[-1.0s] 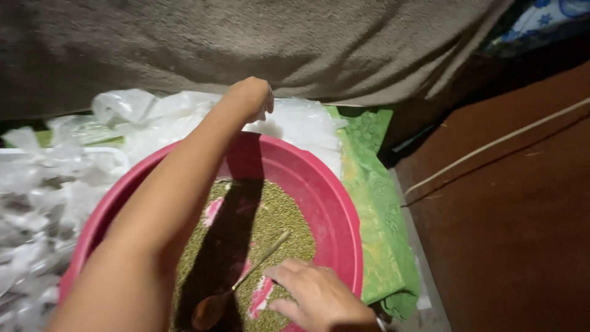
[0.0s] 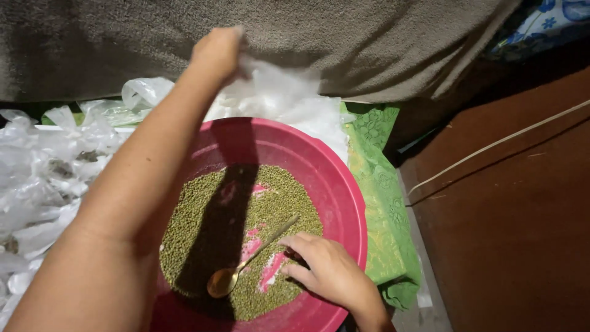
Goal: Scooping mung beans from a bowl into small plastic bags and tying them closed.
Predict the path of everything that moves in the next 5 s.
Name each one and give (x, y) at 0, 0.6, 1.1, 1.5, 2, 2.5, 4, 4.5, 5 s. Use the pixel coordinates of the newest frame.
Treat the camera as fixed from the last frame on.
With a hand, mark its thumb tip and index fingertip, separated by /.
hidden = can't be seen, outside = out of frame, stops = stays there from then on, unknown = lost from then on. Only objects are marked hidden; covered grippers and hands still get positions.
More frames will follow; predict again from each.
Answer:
metal spoon: (242, 267) (242, 267) (242, 267) (242, 267) (242, 267) (238, 270) (311, 158) (311, 158) (320, 171)
small clear plastic bag: (269, 85) (152, 104) (126, 126) (200, 93) (240, 143) (233, 154) (236, 196) stops
left hand: (248, 81)/(240, 46) (142, 100)/(112, 76) (144, 99)/(133, 97) (169, 82)/(190, 70) (244, 174)/(234, 103) (233, 148)/(218, 139) (236, 206)/(226, 169) stops
right hand: (281, 270)/(280, 247) (278, 270)/(275, 246) (278, 270)/(277, 246) (277, 255)/(268, 230) (264, 156)/(266, 156) (262, 264)/(252, 250) (351, 161)/(337, 154) (352, 160)/(335, 152) (359, 171)/(341, 163)

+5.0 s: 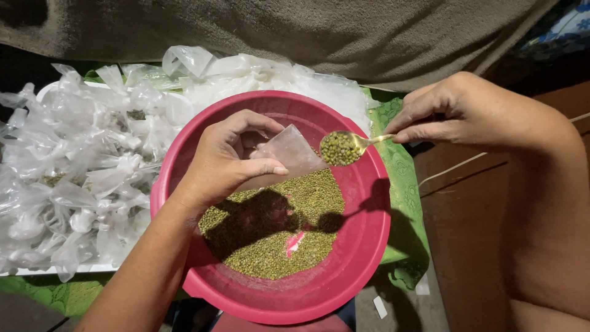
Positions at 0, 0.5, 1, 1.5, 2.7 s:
metal spoon: (361, 144) (358, 148) (350, 142) (347, 142) (315, 132)
small clear plastic bag: (287, 157) (287, 160) (264, 176) (278, 174) (276, 185)
left hand: (286, 170)/(280, 131) (288, 170)/(284, 135) (275, 175)/(278, 135) (294, 188)/(298, 128) (291, 182)/(281, 95)
right hand: (404, 144)/(385, 137) (396, 148)/(379, 143) (387, 142)/(372, 137) (381, 142)/(367, 137) (350, 133)/(340, 126)

